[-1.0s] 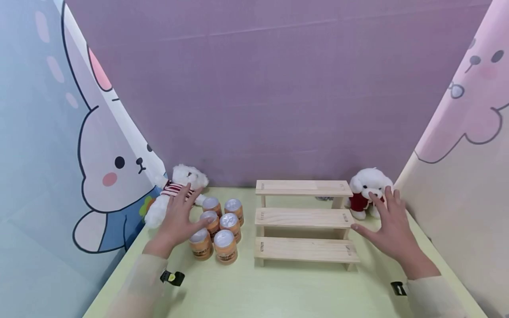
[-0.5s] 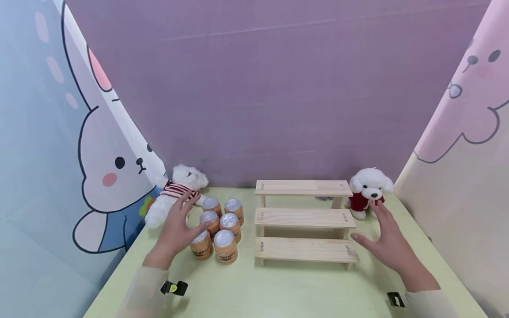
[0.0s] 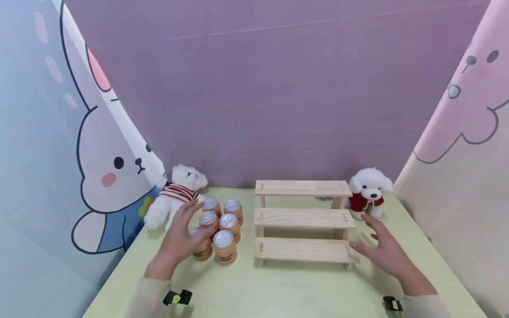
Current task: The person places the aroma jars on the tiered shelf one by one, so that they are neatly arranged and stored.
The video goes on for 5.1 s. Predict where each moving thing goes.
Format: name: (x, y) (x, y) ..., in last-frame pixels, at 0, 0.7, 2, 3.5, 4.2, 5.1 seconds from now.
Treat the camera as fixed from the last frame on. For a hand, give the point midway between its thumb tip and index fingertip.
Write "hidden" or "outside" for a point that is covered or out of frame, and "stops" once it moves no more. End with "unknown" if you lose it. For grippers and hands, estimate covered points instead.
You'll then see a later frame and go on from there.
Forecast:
orange aroma jar: (225, 247) (225, 247) (231, 251) (235, 251) (231, 233) (240, 201)
left hand: (206, 217) (217, 229) (232, 246) (235, 251) (230, 233) (241, 201)
right hand: (356, 228) (350, 239) (346, 248) (347, 252) stops

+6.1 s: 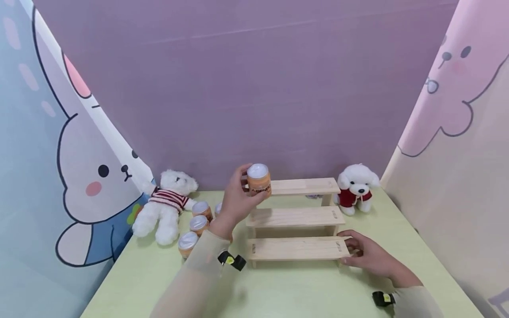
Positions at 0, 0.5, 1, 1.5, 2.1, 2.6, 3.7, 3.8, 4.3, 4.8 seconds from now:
orange aroma jar: (258, 180) (273, 177) (285, 175) (293, 175) (298, 175) stops
left hand: (259, 179) (272, 175) (284, 173) (292, 173) (296, 175) (297, 175) (293, 175) (291, 176) (278, 181) (265, 188)

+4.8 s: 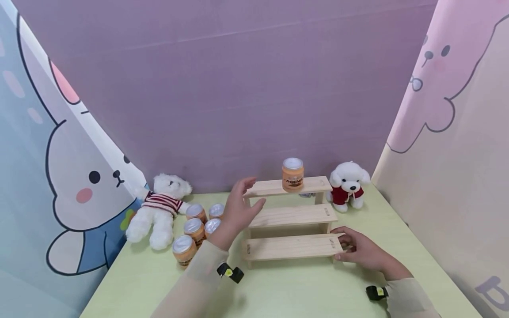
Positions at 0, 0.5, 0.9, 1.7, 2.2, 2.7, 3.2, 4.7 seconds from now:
left hand: (259, 189) (251, 197) (239, 205) (209, 227) (189, 232) (183, 237) (185, 242) (186, 247)

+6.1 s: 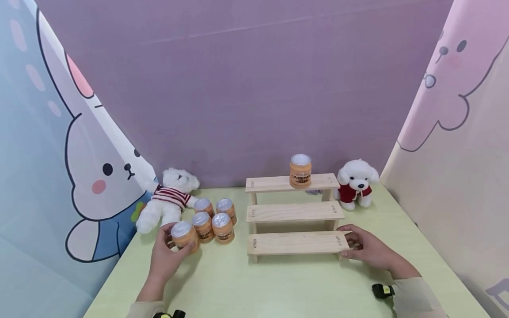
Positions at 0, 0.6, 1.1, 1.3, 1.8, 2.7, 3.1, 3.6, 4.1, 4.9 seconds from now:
orange aroma jar: (185, 238) (189, 223) (201, 208) (205, 204) (216, 195) (241, 183) (248, 179) (257, 177) (263, 176) (268, 174)
left hand: (182, 233) (186, 218) (197, 205) (202, 200) (214, 191) (240, 178) (247, 174) (257, 171) (262, 170) (268, 170)

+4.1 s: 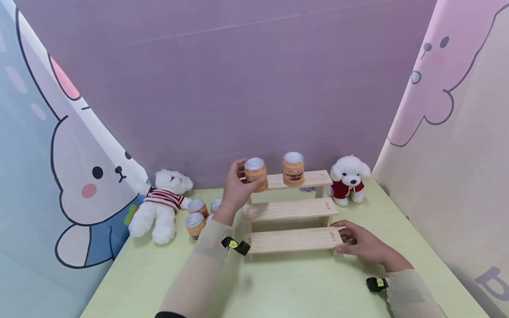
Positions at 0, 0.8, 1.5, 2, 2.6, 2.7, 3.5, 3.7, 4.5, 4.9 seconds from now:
left hand: (255, 169) (261, 169) (262, 170) (263, 169) (263, 169) (263, 169) (253, 177) (250, 180) (233, 197) (219, 205)

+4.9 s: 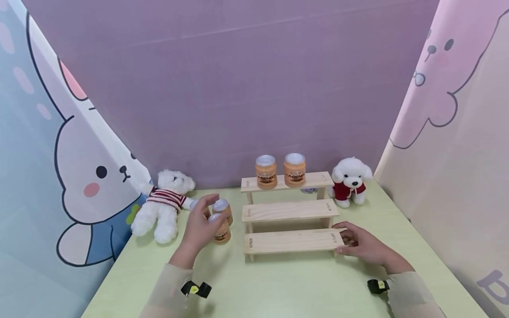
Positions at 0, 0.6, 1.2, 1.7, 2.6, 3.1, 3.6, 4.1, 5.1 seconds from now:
orange aroma jar: (197, 225) (197, 225) (198, 228) (198, 228) (198, 227) (198, 227) (197, 227) (193, 225) (190, 216)
left hand: (221, 205) (202, 213) (194, 219) (194, 225) (196, 225) (196, 226) (195, 226) (190, 224) (189, 213)

